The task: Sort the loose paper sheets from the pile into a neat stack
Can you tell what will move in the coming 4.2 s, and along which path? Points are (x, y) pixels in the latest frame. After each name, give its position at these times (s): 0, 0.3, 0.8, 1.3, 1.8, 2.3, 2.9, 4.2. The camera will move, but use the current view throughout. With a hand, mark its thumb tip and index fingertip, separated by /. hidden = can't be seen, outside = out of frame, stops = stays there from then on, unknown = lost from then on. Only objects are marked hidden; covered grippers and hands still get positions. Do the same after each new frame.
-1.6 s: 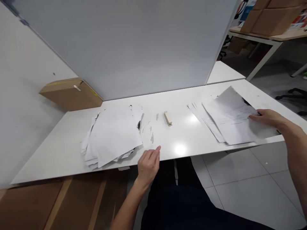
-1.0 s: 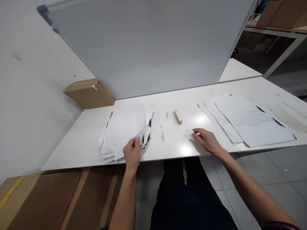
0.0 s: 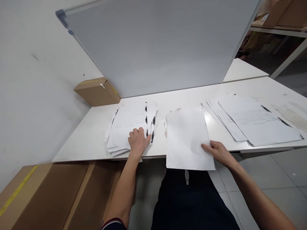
printed sheet with black smudges: (129, 125) (129, 125) (129, 125) (129, 125) (129, 125) (128, 125) (128, 125) (188, 137)
left hand: (148, 134)/(142, 131) (144, 133)/(142, 136) (146, 134)/(144, 137) (145, 140)/(146, 141) (144, 139)/(142, 138) (145, 136)/(144, 136) (141, 137)/(137, 139) (194, 152)/(195, 150)
right hand: (202, 145)/(206, 151) (203, 145)/(207, 151) (203, 145)/(205, 150) (203, 145)/(203, 149) (203, 145)/(203, 150) (203, 145)/(204, 149) (203, 145)/(204, 150) (204, 146)/(200, 147)

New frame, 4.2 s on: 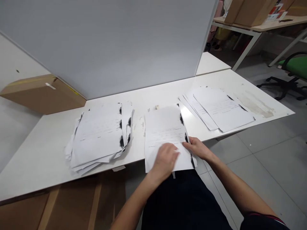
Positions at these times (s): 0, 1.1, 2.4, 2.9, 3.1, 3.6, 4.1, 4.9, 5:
printed sheet with black smudges: (167, 137) (158, 105) (175, 120) (174, 133) (171, 128) (183, 147) (190, 141) (192, 136) (192, 136)
left hand: (175, 151)/(175, 149) (143, 119)/(141, 113) (140, 130)/(130, 118) (151, 138)/(152, 141) (149, 135)/(151, 136) (153, 131)/(151, 136) (156, 121)/(158, 115) (156, 122)/(162, 115) (157, 122)/(162, 114)
right hand: (184, 143)/(181, 143) (183, 119)/(178, 112) unknown

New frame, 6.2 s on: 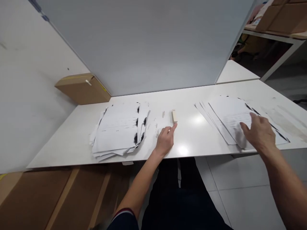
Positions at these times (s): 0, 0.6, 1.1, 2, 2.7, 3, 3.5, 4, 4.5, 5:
printed sheet with black smudges: (117, 128) (117, 128) (117, 128) (119, 131) (146, 131) (162, 130) (171, 138) (171, 136) (170, 139) (171, 139)
printed sheet with black smudges: hidden hidden hidden hidden (94, 140) (94, 140) (116, 133) (118, 131) (111, 132) (116, 129)
left hand: (169, 133)/(175, 125) (135, 142)/(131, 139) (133, 141)/(134, 143) (134, 145)/(135, 148) (163, 157)/(163, 159) (138, 156)/(140, 157) (119, 148)/(105, 146) (108, 147)/(103, 147) (134, 148)/(133, 142) (136, 146)/(137, 145)
right hand: (241, 122)/(251, 114) (175, 140)/(172, 138) (172, 138)/(169, 137) (144, 139)/(144, 145) (160, 142)/(162, 144) (173, 139)/(176, 143) (184, 143)/(188, 150) stops

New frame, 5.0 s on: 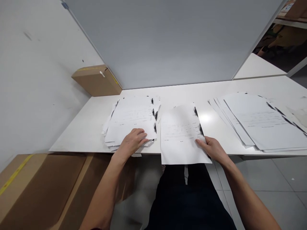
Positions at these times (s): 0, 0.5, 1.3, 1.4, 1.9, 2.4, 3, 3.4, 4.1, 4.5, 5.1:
printed sheet with black smudges: (182, 135) (182, 135) (170, 144) (170, 144) (170, 144) (170, 144) (170, 144) (170, 144) hidden hidden hidden
printed sheet with black smudges: (133, 119) (132, 119) (133, 118) (133, 119) (127, 120) (125, 121) (129, 121) (178, 141) (200, 160) (236, 164) (228, 132)
left hand: (147, 139)/(148, 138) (144, 134)/(145, 137) (153, 137)/(151, 135) (156, 138)/(153, 134) (150, 134)/(149, 133) (145, 131)/(146, 134) (145, 133)/(146, 132) (142, 150)/(140, 155) (186, 176)/(191, 176) (184, 144)/(178, 135) (174, 129)/(172, 125)
right hand: (197, 140)/(200, 147) (197, 140)/(201, 147) (191, 131)/(192, 132) (176, 133)/(177, 136) (153, 131)/(157, 135) (150, 122)/(158, 130) (157, 123)/(166, 128) (204, 151)/(214, 158) (234, 174)/(215, 166) (239, 178)/(234, 176) (234, 139)/(232, 133)

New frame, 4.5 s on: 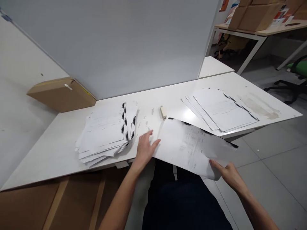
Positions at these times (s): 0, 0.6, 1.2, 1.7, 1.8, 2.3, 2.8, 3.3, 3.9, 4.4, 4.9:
printed sheet with black smudges: (192, 146) (180, 122) (168, 119) (166, 120) (172, 121) (170, 121) (174, 117) (176, 139) (191, 150) (192, 140) (193, 138)
left hand: (161, 142)/(156, 135) (148, 129)/(148, 127) (143, 128)/(143, 125) (144, 129)/(143, 127) (145, 129)/(145, 127) (145, 128)/(146, 128) (148, 127)/(149, 127) (151, 130)/(151, 135) (161, 126)/(161, 122) (161, 123)/(161, 117) (161, 122)/(162, 113)
right hand: (210, 160)/(209, 159) (199, 128)/(198, 123) (192, 125)/(190, 123) (190, 123)/(188, 122) (189, 123)/(188, 123) (194, 123)/(190, 126) (197, 125)/(194, 126) (204, 135)/(201, 132) (199, 137)/(198, 140) (199, 129)/(199, 133) (200, 126)/(200, 130)

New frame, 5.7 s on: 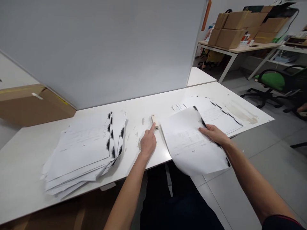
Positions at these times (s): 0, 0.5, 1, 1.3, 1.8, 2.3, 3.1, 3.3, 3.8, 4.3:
printed sheet with black smudges: (193, 141) (214, 116) (212, 119) (209, 122) stops
printed sheet with black smudges: (82, 141) (82, 141) (82, 141) (82, 141) (77, 149) (117, 156) (140, 154) (142, 151) (154, 159) (156, 159)
left hand: (152, 134)/(154, 124) (152, 134)/(152, 125) (152, 134)/(153, 125) (134, 146)/(136, 140) (102, 157)/(105, 156) (144, 171)/(148, 170) (120, 164)/(125, 158) (126, 159)/(125, 160) (138, 150)/(141, 152) (138, 149)/(141, 153)
right hand: (199, 128)/(200, 132) (219, 107)/(220, 109) unknown

